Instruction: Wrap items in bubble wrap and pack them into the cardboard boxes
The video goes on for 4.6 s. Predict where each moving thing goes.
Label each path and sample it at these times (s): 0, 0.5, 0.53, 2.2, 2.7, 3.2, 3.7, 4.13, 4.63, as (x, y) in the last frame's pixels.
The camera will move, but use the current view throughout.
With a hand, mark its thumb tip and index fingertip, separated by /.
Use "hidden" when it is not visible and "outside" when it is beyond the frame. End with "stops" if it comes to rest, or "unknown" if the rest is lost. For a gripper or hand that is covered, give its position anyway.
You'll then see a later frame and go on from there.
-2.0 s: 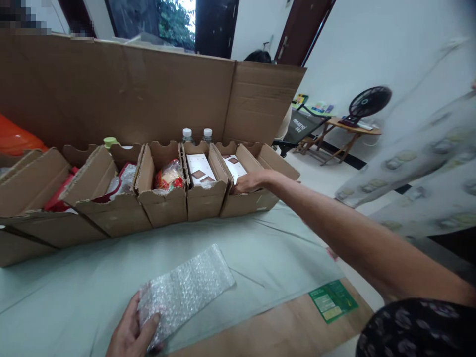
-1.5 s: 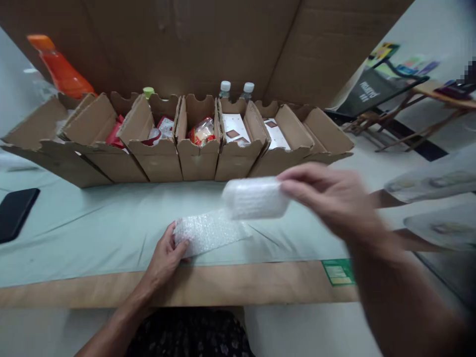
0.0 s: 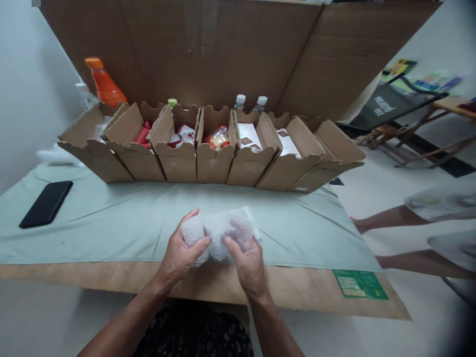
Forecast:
bubble wrap sheet: hidden hidden hidden hidden (260, 155) (185, 235) (174, 241) (170, 260) (184, 269)
left hand: (207, 234)/(195, 210) (190, 258)/(187, 229) (192, 259)/(191, 235) (198, 246)/(211, 232) (203, 238)/(208, 224) (189, 240)/(193, 215) (169, 240)/(186, 223) (175, 249)/(179, 240) (166, 263)/(179, 249)
right hand: (227, 241)/(230, 224) (232, 237)/(228, 231) (239, 232)/(235, 226) unknown

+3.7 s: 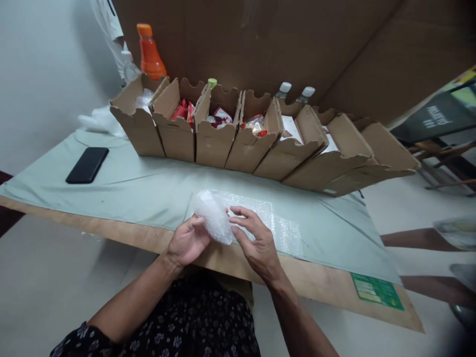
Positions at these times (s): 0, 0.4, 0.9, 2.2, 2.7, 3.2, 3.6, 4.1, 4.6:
bubble wrap sheet: (213, 216) (206, 233) (220, 243) (246, 218) (246, 218) (246, 218) (246, 218) (246, 218) hidden
bubble wrap sheet: hidden hidden hidden hidden hidden hidden (278, 125) (231, 231) (233, 238)
left hand: (209, 214)/(221, 203) (213, 224)/(213, 218) (207, 234)/(214, 225) unknown
right hand: (233, 226)/(223, 222) (224, 231)/(213, 223) (243, 230)/(239, 229) (286, 219)/(283, 213) (296, 125)/(288, 124) unknown

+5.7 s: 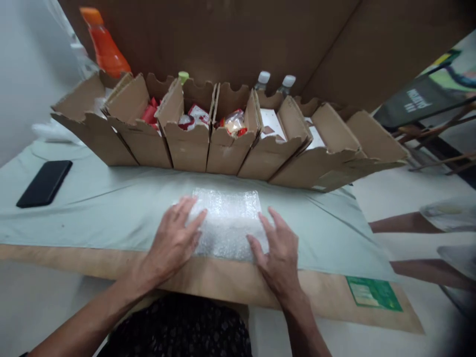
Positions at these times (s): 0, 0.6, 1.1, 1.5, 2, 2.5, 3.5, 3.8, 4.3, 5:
bubble wrap sheet: hidden hidden (185, 115) (190, 95) (198, 233) (215, 317) (227, 232) (228, 228) (225, 222) (225, 222)
left hand: (195, 229)/(203, 213) (212, 240)/(217, 217) (211, 239)/(219, 217) (208, 235)/(216, 213) (193, 224)/(196, 219) outside (211, 238)/(219, 216) (211, 241)/(219, 216) (205, 241)/(208, 224) (196, 232)/(203, 217)
right hand: (254, 235)/(260, 214) (250, 174)/(245, 167) (188, 113)/(188, 107) (219, 115)/(225, 106) (218, 265)/(205, 255) (230, 280)/(243, 238) (237, 232)/(239, 211) (238, 230)/(237, 213) (181, 113)/(174, 117) (142, 68)/(157, 92)

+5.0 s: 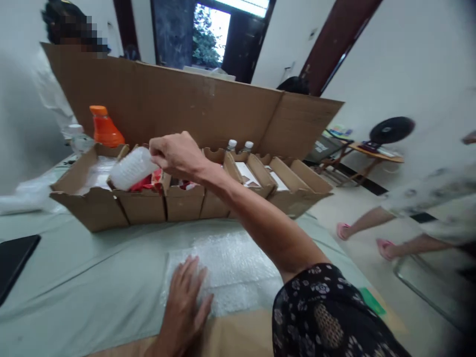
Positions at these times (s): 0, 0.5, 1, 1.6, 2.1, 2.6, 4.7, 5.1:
bubble wrap sheet: (133, 169) (225, 293) (201, 347) outside outside (235, 281) (229, 299) (229, 299)
bubble wrap sheet: (98, 174) hidden hidden hidden hidden hidden (136, 292) (214, 327)
left hand: (201, 292)/(206, 272) (190, 296)/(208, 277) (206, 346)/(195, 296) outside/(182, 297) outside/(213, 320) (183, 287)/(170, 262) (161, 326)/(169, 311) (171, 343)/(186, 307)
right hand: (152, 154)/(161, 167) (251, 283)/(251, 286) outside outside outside (281, 268)/(279, 264) (265, 297)/(256, 255) (256, 313)/(248, 292)

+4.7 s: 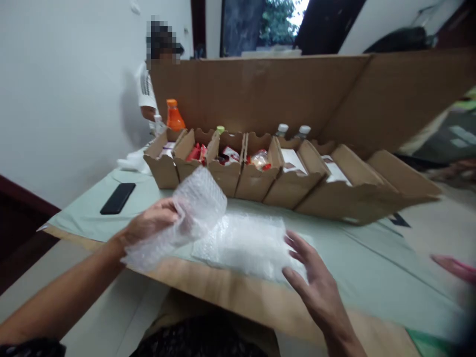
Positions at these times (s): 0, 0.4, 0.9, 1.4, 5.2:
bubble wrap sheet: (182, 216) (233, 273) (257, 241) (259, 238) (121, 183)
left hand: (193, 232)/(199, 232) (197, 253)/(212, 250) (225, 230)/(225, 214) (233, 236)/(239, 210) (131, 193)/(127, 186)
right hand: (281, 266)/(283, 235) (268, 274)/(266, 262) (285, 252)/(296, 235) (274, 247)/(283, 233) (254, 256)/(254, 250)

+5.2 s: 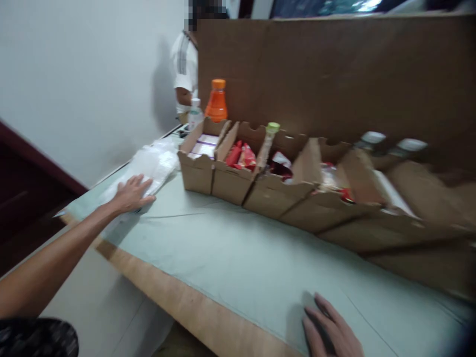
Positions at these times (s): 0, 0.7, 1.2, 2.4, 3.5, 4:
bubble wrap sheet: (141, 177) hidden hidden hidden (138, 197) (126, 187)
cardboard box with red snack packets: outside outside outside (440, 314) (376, 255) (379, 251)
left hand: (152, 192)/(148, 181) (273, 314)/(292, 298) (272, 315)/(299, 305) (360, 330)/(345, 283) (291, 267)/(287, 240) (131, 208)/(128, 195)
right hand: (306, 320)/(303, 308) outside/(345, 352) outside outside unknown

